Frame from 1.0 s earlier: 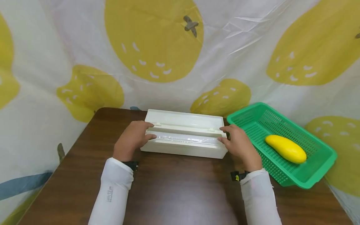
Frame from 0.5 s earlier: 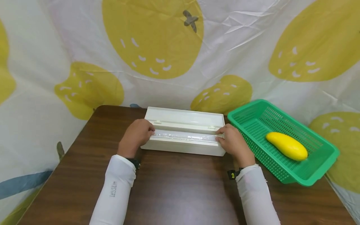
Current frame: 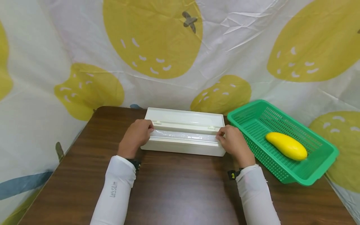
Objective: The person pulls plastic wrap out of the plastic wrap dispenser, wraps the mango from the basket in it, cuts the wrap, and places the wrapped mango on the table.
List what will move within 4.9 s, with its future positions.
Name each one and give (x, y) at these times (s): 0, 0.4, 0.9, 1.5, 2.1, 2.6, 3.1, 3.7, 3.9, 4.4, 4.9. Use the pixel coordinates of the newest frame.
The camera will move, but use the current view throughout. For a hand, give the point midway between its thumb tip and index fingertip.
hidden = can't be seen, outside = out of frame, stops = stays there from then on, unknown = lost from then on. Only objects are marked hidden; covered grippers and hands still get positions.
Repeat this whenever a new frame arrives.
clear plastic wrap: (184, 136) (185, 135) (185, 132) (186, 131) (186, 130) (187, 127) (187, 126) (187, 124) (186, 123) stops
left hand: (152, 129) (153, 127) (153, 123) (152, 120) (151, 117) (150, 113) (149, 111) (148, 108) (148, 107) (146, 106) (146, 104)
right hand: (212, 135) (212, 134) (213, 130) (215, 125) (218, 123) (219, 119) (222, 117) (225, 114) (225, 113) (227, 113) (228, 111)

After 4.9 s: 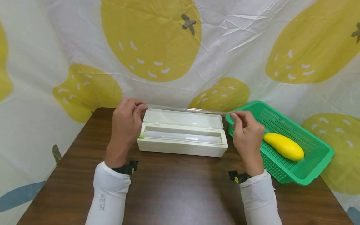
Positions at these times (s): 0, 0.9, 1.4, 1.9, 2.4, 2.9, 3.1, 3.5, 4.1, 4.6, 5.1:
clear plastic wrap: (186, 122) (187, 121) (187, 120) (187, 119) (187, 119) (187, 119) (187, 120) (188, 125) (187, 178) (181, 185) (182, 186)
left hand: (145, 106) (142, 104) (141, 103) (138, 102) (135, 101) (133, 101) (131, 101) (134, 111) (147, 202) (138, 219) (135, 220)
right hand: (226, 113) (231, 110) (233, 110) (237, 110) (241, 111) (244, 112) (247, 113) (248, 121) (231, 212) outside outside

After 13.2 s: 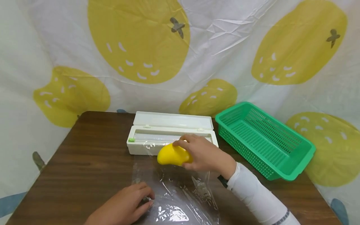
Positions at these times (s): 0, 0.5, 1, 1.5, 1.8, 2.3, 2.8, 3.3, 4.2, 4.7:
yellow mango: (174, 155) (170, 161) (167, 168) (167, 173) (166, 173) (168, 172) (173, 170) (176, 171) stops
left hand: (154, 196) (153, 197) (153, 197) (153, 197) (154, 195) (160, 173) (168, 168) stops
right hand: (176, 152) (170, 156) (168, 163) (167, 168) (166, 167) (167, 164) (170, 161) (208, 203) (210, 203) (192, 154)

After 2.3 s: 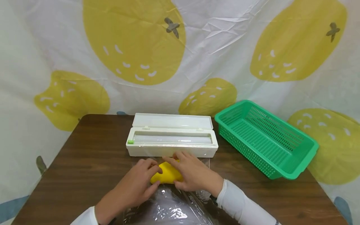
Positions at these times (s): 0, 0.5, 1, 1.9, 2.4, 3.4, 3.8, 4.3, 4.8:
yellow mango: (168, 173) (173, 171) (176, 172) (176, 172) (176, 172) (172, 173) (170, 173) (167, 173) (166, 173)
clear plastic wrap: (172, 195) (172, 195) (172, 195) (175, 194) (170, 188) (164, 190) (164, 190) (158, 190) (157, 189)
left hand: (160, 174) (168, 169) (168, 169) (168, 169) (167, 169) (167, 169) (164, 168) (143, 200) (135, 216)
right hand: (167, 165) (169, 162) (209, 203) (211, 204) (191, 155) (170, 156) stops

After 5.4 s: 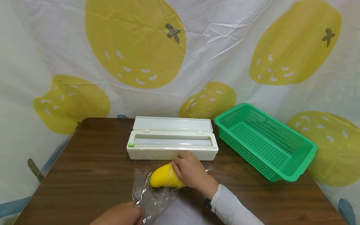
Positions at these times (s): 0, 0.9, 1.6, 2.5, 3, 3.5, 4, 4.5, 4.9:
clear plastic wrap: (157, 193) (156, 182) (167, 171) (168, 175) (168, 176) (171, 177) stops
left hand: (137, 220) (134, 182) (165, 154) (168, 154) (169, 155) (168, 178) (166, 165) unknown

